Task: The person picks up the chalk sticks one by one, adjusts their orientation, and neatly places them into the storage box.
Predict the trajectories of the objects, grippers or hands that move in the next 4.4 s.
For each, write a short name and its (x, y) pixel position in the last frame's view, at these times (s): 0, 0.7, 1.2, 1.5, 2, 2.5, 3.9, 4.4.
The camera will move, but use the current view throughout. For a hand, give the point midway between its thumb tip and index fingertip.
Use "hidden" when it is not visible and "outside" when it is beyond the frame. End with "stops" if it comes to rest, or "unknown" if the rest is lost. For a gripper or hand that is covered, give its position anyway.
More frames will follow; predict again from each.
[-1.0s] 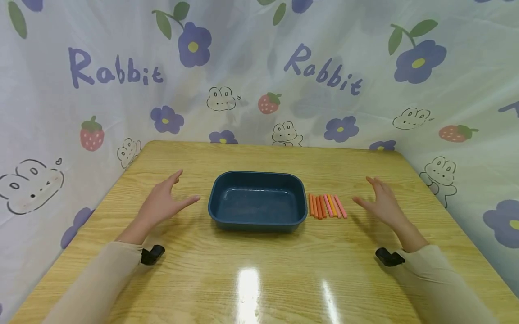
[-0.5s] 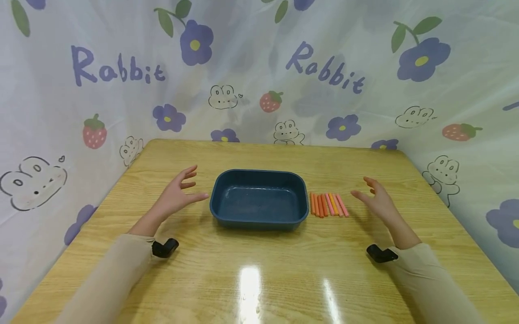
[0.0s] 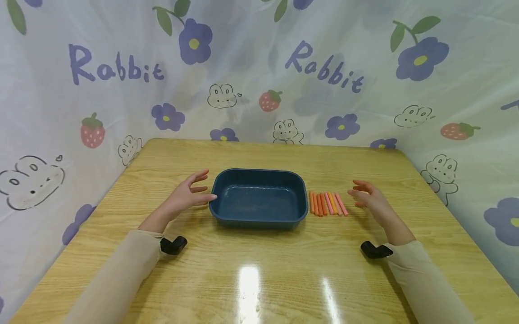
pink chalk stick: (341, 204) (341, 204) (341, 202) (342, 197) (341, 189) (330, 182) (289, 172) (274, 171)
right hand: (346, 185) (334, 201) (333, 201) (337, 196) (336, 189) (325, 182) (283, 170) (266, 168)

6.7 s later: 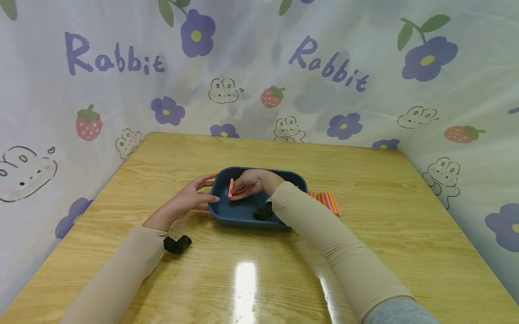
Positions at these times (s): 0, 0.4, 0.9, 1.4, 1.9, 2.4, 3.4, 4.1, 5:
pink chalk stick: (231, 188) (226, 193) (240, 197) stops
right hand: (220, 191) (219, 192) (224, 185) (231, 177) (246, 178) (266, 178) (304, 184) (329, 194) (330, 200)

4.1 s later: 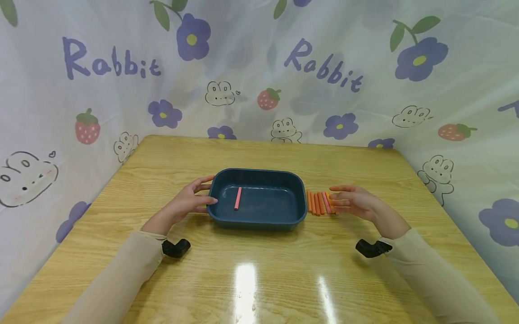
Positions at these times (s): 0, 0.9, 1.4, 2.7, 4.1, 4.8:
pink chalk stick: (334, 206) (334, 206) (335, 203) (328, 192) (293, 171) (272, 168)
right hand: (326, 193) (327, 199) (326, 202) (323, 185) (287, 167) (264, 165)

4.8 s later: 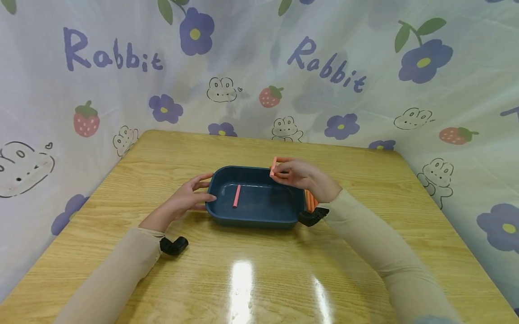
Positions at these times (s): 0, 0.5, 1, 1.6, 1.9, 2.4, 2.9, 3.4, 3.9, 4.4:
pink chalk stick: (273, 167) (260, 168) (250, 175) (244, 186) (243, 189) (240, 194) stops
right hand: (265, 163) (249, 167) (240, 175) (234, 188) (233, 193) (233, 194) (235, 184) (246, 180) (270, 181) (293, 185)

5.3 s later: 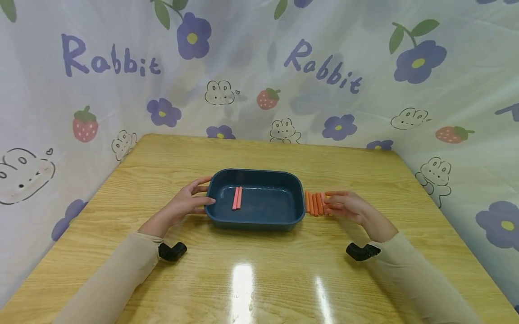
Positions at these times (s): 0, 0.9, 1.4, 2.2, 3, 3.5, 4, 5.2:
yellow chalk stick: (329, 206) (329, 205) (329, 200) (315, 191) (303, 185) (290, 178) (274, 169) (246, 182)
right hand: (320, 197) (320, 201) (322, 194) (311, 187) (297, 180) (284, 173) (268, 165) (236, 181)

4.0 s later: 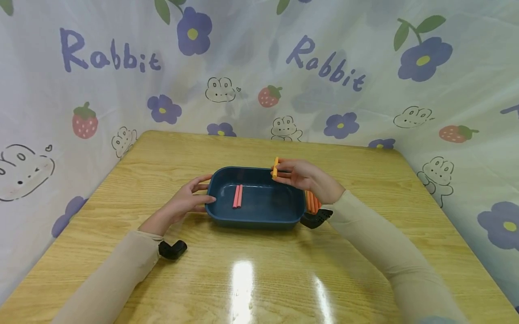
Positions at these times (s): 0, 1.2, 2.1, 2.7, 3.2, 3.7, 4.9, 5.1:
yellow chalk stick: (276, 167) (247, 181) (244, 191) (243, 194) stops
right hand: (269, 163) (237, 179) (234, 193) (235, 195) (234, 193) (238, 184) (268, 174) (279, 175)

